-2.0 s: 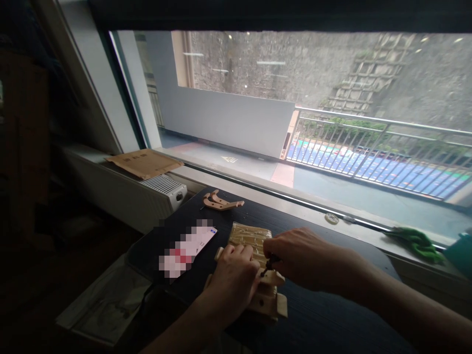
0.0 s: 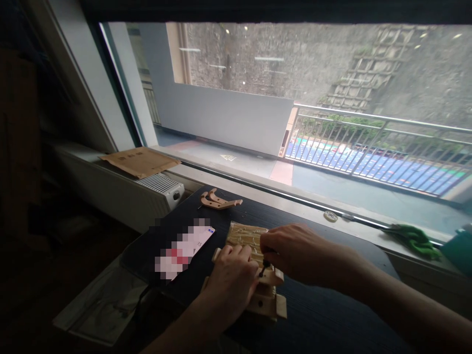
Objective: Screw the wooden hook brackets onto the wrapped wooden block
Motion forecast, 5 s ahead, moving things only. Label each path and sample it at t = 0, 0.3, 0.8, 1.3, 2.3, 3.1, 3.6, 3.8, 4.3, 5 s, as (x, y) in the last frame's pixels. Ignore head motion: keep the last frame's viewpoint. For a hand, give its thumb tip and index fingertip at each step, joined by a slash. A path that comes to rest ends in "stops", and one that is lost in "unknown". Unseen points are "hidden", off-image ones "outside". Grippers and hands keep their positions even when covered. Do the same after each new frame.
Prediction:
black screwdriver: (265, 264) (270, 257) (267, 264) (253, 261) (251, 260) (253, 254) (249, 257) (251, 252) (246, 258) (249, 259)
left hand: (255, 275)/(254, 281) (254, 276)/(255, 276) (227, 265)/(221, 235) (227, 265)/(226, 243) (221, 265)/(225, 246) (222, 266)/(226, 248) (222, 266)/(226, 250) stops
right hand: (269, 253)/(273, 261) (267, 238)/(277, 252) (267, 256)/(274, 264) (254, 252)/(262, 263) (252, 249)/(260, 260) (250, 256)/(256, 258) (246, 248)/(255, 253) (244, 254)/(252, 258) (241, 242)/(253, 252) (244, 249)/(255, 259)

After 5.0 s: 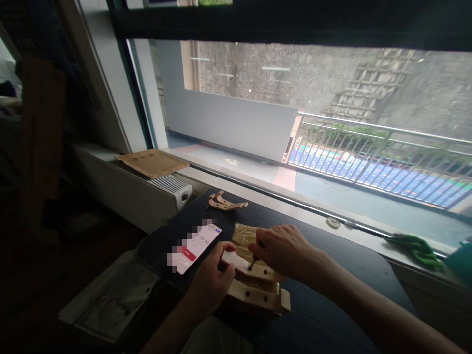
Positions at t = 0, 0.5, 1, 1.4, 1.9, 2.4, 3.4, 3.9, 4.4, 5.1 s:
black screwdriver: (257, 255) (255, 252) (253, 258) (262, 250) (257, 255) (253, 259) (277, 253) (274, 257) stops
left hand: (230, 263)/(235, 250) (230, 263)/(235, 250) (230, 263)/(235, 250) (230, 264)/(235, 250) (230, 262)/(235, 249) (230, 262)/(235, 250) (255, 268)/(257, 277) stops
right hand: (253, 245)/(263, 255) (251, 240)/(257, 248) (254, 253)/(257, 258) (259, 250)/(265, 256) (257, 246)/(261, 251) (253, 246)/(256, 253) (275, 245)/(281, 256) (274, 248)/(281, 259) (267, 244)/(273, 253) (270, 233)/(275, 243)

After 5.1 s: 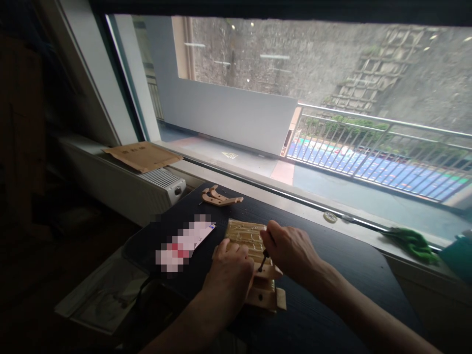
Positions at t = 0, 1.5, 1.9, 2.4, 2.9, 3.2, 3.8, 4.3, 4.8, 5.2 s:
black screwdriver: (265, 254) (263, 248) (264, 259) (276, 248) (269, 253) (265, 254) (264, 259) (262, 260) (267, 259) (267, 258)
right hand: (264, 232)/(269, 241) (258, 247)/(269, 253) (269, 255)/(272, 261) (278, 248)/(277, 252) (271, 255)/(273, 261) (271, 253)/(270, 260) (270, 254)/(272, 258) (270, 258)/(272, 264) (277, 258)/(273, 260) (268, 257)/(275, 258)

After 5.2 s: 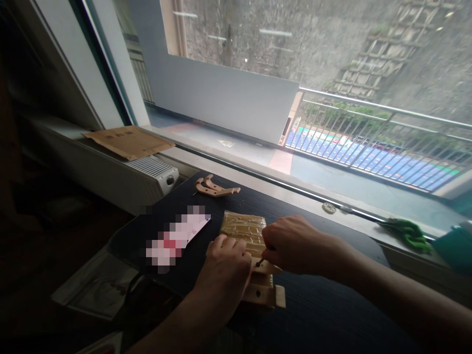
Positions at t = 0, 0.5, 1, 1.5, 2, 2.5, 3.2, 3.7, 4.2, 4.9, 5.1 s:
black screwdriver: (265, 255) (263, 255) (268, 252) (268, 254) (262, 256) (265, 254) (263, 256) (279, 259) (277, 283) (259, 297) (259, 296)
left hand: (247, 266)/(246, 272) (247, 265)/(246, 271) (248, 264)/(247, 272) (248, 264)/(246, 272) (248, 264)/(246, 272) (247, 265)/(246, 272) (246, 265)/(246, 270) (246, 275)/(250, 271) (251, 293)/(251, 297) (253, 296)/(258, 296) (252, 297)/(253, 295)
right hand: (266, 253)/(274, 255) (272, 254)/(270, 261) (274, 257)/(272, 255) (270, 252)/(280, 254) (270, 253)/(272, 259) (278, 252)/(276, 259) (276, 256)/(273, 264) (281, 254)/(289, 266) (275, 285)/(281, 293) (263, 298)/(263, 307) (270, 293)/(266, 302)

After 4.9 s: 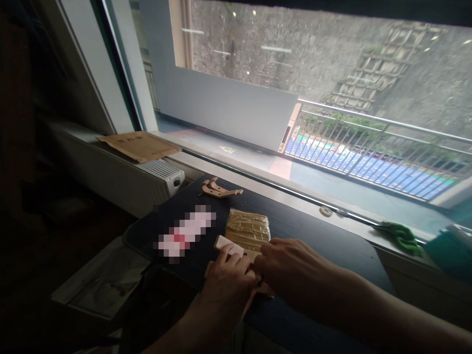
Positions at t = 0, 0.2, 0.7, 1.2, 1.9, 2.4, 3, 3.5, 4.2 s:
wrapped wooden block with hook brackets: (247, 247) (247, 247) (248, 247) (248, 248) (249, 252) (264, 260) (262, 266) (259, 269) (258, 268)
black screwdriver: (262, 277) (262, 277) (264, 278) (267, 277) (270, 219) (267, 217) (294, 236) (285, 242) (246, 235)
left hand: (256, 282)/(260, 282) (255, 283)/(256, 282) (255, 285)/(255, 282) (257, 284)/(254, 283) (261, 293)/(262, 281) (242, 286)/(257, 270) (216, 254)/(220, 236) (228, 248)/(228, 240) (228, 249)/(227, 241)
right hand: (265, 278)/(265, 286) (271, 274)/(268, 283) (267, 279)/(268, 291) (275, 281)/(273, 290) (275, 221)/(270, 219) (266, 216)/(262, 217) (293, 233)/(289, 239) (287, 247)/(280, 246) (253, 234)/(246, 239)

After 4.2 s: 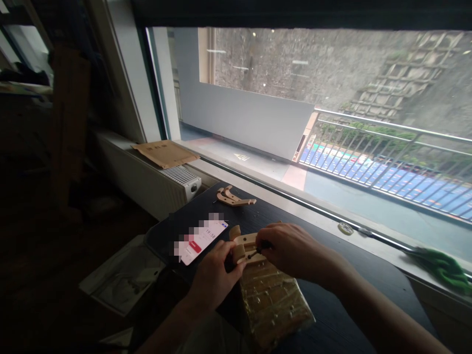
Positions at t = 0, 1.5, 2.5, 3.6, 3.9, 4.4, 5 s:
black screwdriver: (260, 249) (255, 246) (258, 247) (255, 244) (255, 246) (269, 252) (298, 236)
left hand: (240, 260)/(239, 252) (243, 263)/(240, 250) (242, 263)/(239, 250) (242, 264)/(239, 250) (242, 264)/(238, 251) (242, 262)/(239, 254) (249, 270)/(244, 251)
right hand: (267, 248)/(259, 253) (262, 243)/(259, 245) (257, 237)/(265, 245) (257, 239)/(259, 245) (255, 238)/(260, 241) (272, 256)/(278, 263) (294, 241)/(290, 241)

